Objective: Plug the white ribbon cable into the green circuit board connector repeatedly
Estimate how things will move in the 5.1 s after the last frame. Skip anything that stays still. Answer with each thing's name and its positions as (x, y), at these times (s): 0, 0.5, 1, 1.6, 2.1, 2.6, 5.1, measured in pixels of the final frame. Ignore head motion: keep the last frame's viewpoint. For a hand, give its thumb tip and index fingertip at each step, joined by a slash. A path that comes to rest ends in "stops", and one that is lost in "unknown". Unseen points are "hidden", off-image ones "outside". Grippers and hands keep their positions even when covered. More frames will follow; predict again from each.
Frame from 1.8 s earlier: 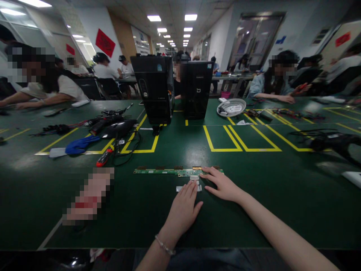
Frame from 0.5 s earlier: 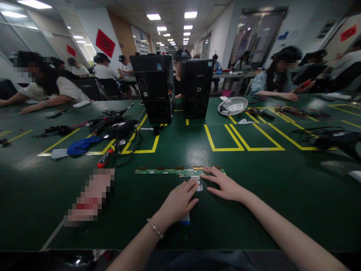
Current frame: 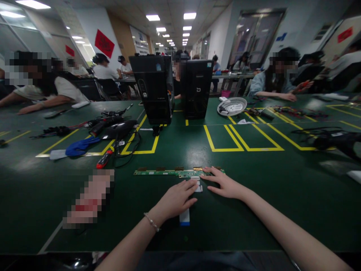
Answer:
long green circuit board: (179, 172) (180, 171) (180, 173) (179, 173) (179, 173) (179, 172) (313, 168)
left hand: (196, 200)/(201, 185) (195, 199)/(200, 186) (198, 199)/(201, 186) (160, 196)/(165, 187) (157, 195)/(162, 186) stops
right hand: (209, 188)/(201, 177) (209, 188)/(201, 176) (209, 188)/(201, 177) (211, 180)/(203, 176) (205, 185)/(196, 182) (203, 198)/(194, 184) unknown

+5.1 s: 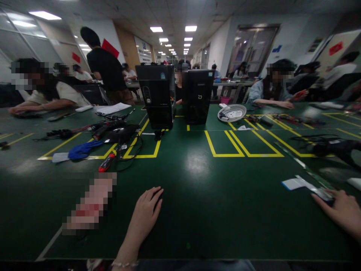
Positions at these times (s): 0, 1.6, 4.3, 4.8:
long green circuit board: (309, 172) (309, 172) (228, 174) (181, 173)
left hand: (159, 200)/(164, 190) (179, 213)/(188, 202) stops

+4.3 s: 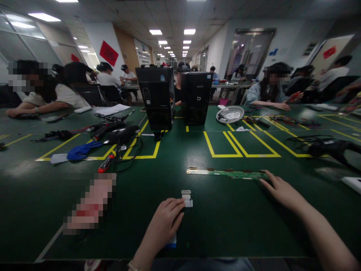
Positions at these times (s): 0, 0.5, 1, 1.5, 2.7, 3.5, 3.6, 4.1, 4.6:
long green circuit board: (227, 174) (181, 173) (181, 174) (182, 176) (179, 181) stops
white ribbon cable with blue tip: (178, 212) (178, 213) (178, 213) (178, 213) (190, 211) (186, 207) stops
left hand: (181, 214)/(188, 204) (181, 213)/(188, 204) (180, 213)/(188, 204) (180, 214)/(188, 204) (203, 214)/(202, 198) (201, 212)/(200, 196) stops
right hand: (262, 178)/(266, 171) (209, 186)/(212, 171) (209, 185)/(203, 175) (206, 193)/(200, 179) (206, 197)/(199, 186) (206, 197)/(199, 186) (206, 199)/(199, 185) stops

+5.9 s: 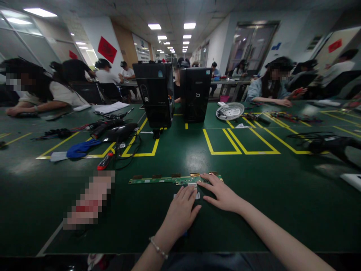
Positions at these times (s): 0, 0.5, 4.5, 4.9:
long green circuit board: (176, 180) (176, 180) (297, 165) (297, 165)
white ribbon cable with blue tip: (184, 205) (183, 208) (293, 179) (276, 184)
left hand: (199, 206)/(198, 191) (183, 193)/(186, 179) (161, 205)/(167, 195) (161, 205)/(167, 195)
right hand: (205, 197)/(197, 183) (205, 194)/(197, 182) (307, 187)/(310, 181) (290, 191)/(286, 185)

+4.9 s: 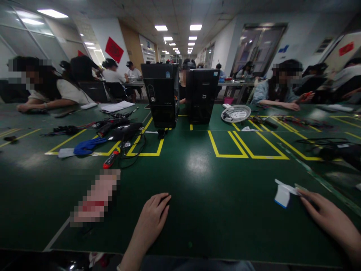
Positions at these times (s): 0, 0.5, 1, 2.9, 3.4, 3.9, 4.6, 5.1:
long green circuit board: (312, 173) (312, 173) (312, 173) hidden hidden hidden (190, 179) (181, 181)
white ribbon cable with blue tip: (285, 190) (205, 207) (179, 215) (183, 213) stops
left hand: (166, 206)/(172, 197) (166, 205)/(172, 196) (169, 207)/(176, 200) (189, 213)/(195, 203) stops
right hand: (300, 198)/(295, 192) (222, 216)/(213, 201) (197, 227)/(187, 208) unknown

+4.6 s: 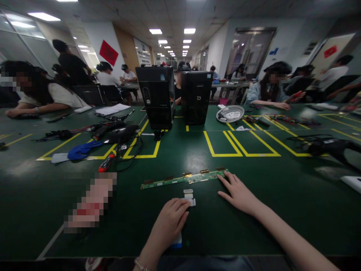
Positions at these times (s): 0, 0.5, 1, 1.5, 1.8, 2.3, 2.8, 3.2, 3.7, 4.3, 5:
long green circuit board: (186, 178) (177, 180) (177, 180) (178, 180) stops
white ribbon cable with blue tip: (180, 213) (180, 213) (181, 213) (183, 212) (182, 210) (186, 206) (186, 206) (186, 206) (185, 205) (185, 205) (184, 209)
left hand: (186, 212)/(193, 204) (186, 212)/(193, 204) (186, 214)/(193, 205) (191, 214)/(198, 203) (195, 212)/(198, 200) (199, 209)/(201, 195) (200, 208)/(201, 194) (199, 208)/(200, 194) (198, 208)/(199, 194) (200, 205)/(200, 193) (158, 204)/(162, 196)
right hand: (219, 192)/(218, 176) (207, 200)/(209, 182) (207, 193)/(201, 183) (206, 194)/(200, 184) stops

